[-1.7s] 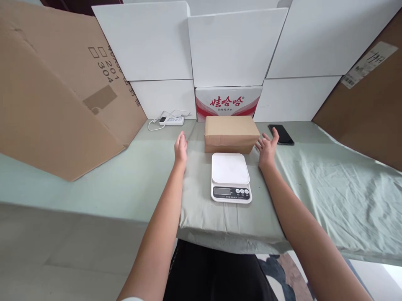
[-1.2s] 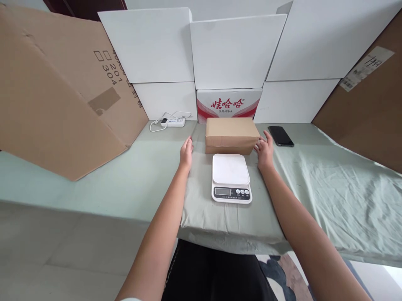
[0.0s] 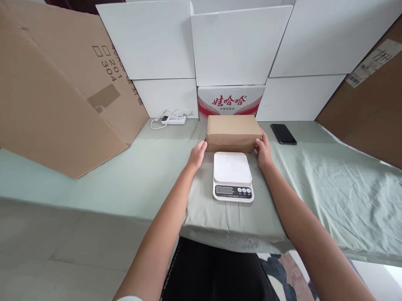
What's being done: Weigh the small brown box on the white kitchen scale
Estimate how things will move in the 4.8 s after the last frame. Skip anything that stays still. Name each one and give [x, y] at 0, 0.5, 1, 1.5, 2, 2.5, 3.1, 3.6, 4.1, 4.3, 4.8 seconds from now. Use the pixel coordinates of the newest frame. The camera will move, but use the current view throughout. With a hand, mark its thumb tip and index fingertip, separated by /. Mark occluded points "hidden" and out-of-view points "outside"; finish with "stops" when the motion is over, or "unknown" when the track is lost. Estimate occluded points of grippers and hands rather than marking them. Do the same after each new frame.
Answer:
small brown cardboard box: [234, 134] [234, 134] [234, 134] [234, 134] [234, 133] [234, 132] [240, 140] [241, 150] stops
right hand: [255, 140]/[255, 129] [252, 141]/[253, 129] [252, 141]/[254, 128] [252, 141]/[252, 130] [250, 141]/[252, 129] [241, 144]/[253, 128] [258, 156]/[265, 139] [260, 166]/[269, 148] [276, 165]/[287, 146] [283, 162]/[290, 145] [276, 165]/[276, 145]

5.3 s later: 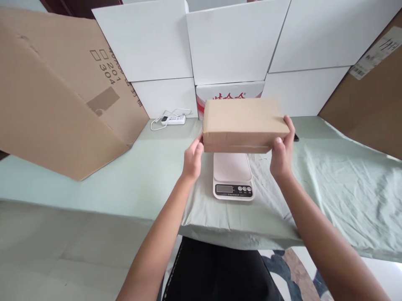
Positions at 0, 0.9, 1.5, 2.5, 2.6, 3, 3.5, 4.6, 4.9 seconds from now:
small brown cardboard box: [243, 125] [232, 131] [233, 132] [233, 132] [233, 129] [244, 139] [242, 150] [238, 118] [236, 128]
left hand: [200, 141]/[206, 132] [205, 135]/[209, 134] [191, 132]/[195, 130] [204, 134]/[209, 133] [204, 134]/[209, 132] [202, 160]/[207, 145] [201, 170]/[205, 154] [204, 133]/[209, 126] [206, 138]/[210, 132]
right hand: [273, 140]/[281, 118] [250, 136]/[256, 122] [259, 134]/[265, 120] [246, 138]/[252, 126] [246, 138]/[254, 124] [264, 156]/[279, 133] [265, 167]/[278, 146] [264, 131]/[274, 108] [256, 138]/[265, 120]

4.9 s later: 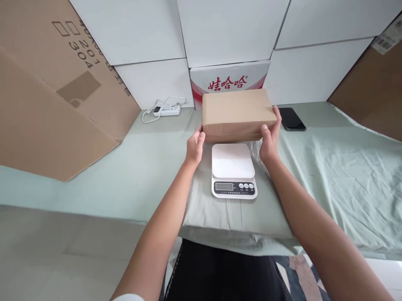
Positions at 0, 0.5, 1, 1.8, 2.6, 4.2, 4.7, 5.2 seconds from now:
small brown cardboard box: [237, 116] [233, 120] stops
left hand: [203, 129]/[208, 123] [203, 129]/[207, 125] [203, 129]/[208, 124] [204, 129]/[208, 126] [195, 129]/[196, 126] [205, 136]/[208, 136] [207, 136]/[205, 129] [207, 138]/[206, 128]
right hand: [261, 128]/[271, 106] [255, 128]/[264, 109] [253, 128]/[265, 108] [251, 127]/[261, 110] [253, 129]/[257, 116] [247, 133]/[253, 122] [248, 132]/[258, 117] [246, 132]/[257, 116]

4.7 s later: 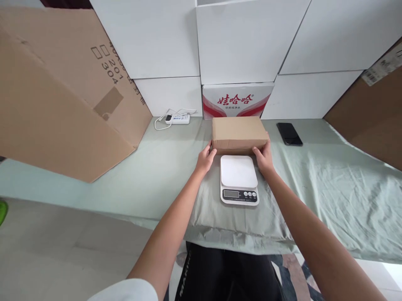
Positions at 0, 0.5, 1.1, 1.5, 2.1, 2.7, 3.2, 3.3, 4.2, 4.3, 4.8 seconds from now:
small brown cardboard box: [239, 136] [239, 136] [242, 133] [246, 150] [247, 156] [249, 153] [239, 131] [238, 134] stops
left hand: [216, 147]/[213, 140] [216, 149]/[215, 139] [217, 147]/[216, 137] [211, 171]/[211, 154] [211, 173]/[210, 158] [213, 172]/[213, 154] [212, 140]/[213, 136] [212, 141]/[213, 136] [204, 138]/[203, 133] [201, 137]/[200, 133] [211, 140]/[213, 137]
right hand: [252, 146]/[262, 132] [251, 146]/[260, 132] [257, 147]/[271, 129] [267, 173]/[282, 146] [269, 177]/[280, 156] [277, 172]/[286, 147] [257, 146]/[268, 125] [256, 145]/[266, 127] [261, 143]/[269, 126] [262, 143]/[270, 127] [255, 144]/[262, 129]

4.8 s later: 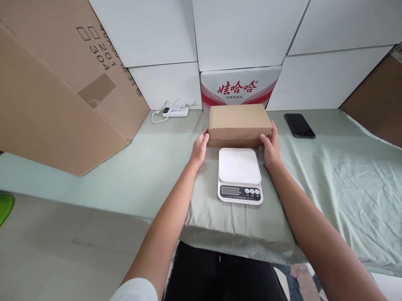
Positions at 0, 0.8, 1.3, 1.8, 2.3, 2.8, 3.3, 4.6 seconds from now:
small brown cardboard box: [239, 126] [240, 126] [239, 127] [241, 125] [245, 119] [251, 129] [249, 148] [249, 116]
left hand: [208, 131]/[212, 129] [210, 132]/[213, 129] [210, 132]/[214, 129] [210, 133]/[213, 128] [210, 135]/[211, 124] [208, 152]/[210, 136] [205, 167]/[208, 152] [210, 136]/[212, 126]
right hand: [259, 135]/[267, 119] [253, 137]/[264, 120] [253, 137]/[265, 119] [252, 137]/[266, 117] [258, 139]/[278, 113] [268, 152]/[293, 122] [273, 168]/[285, 144] unknown

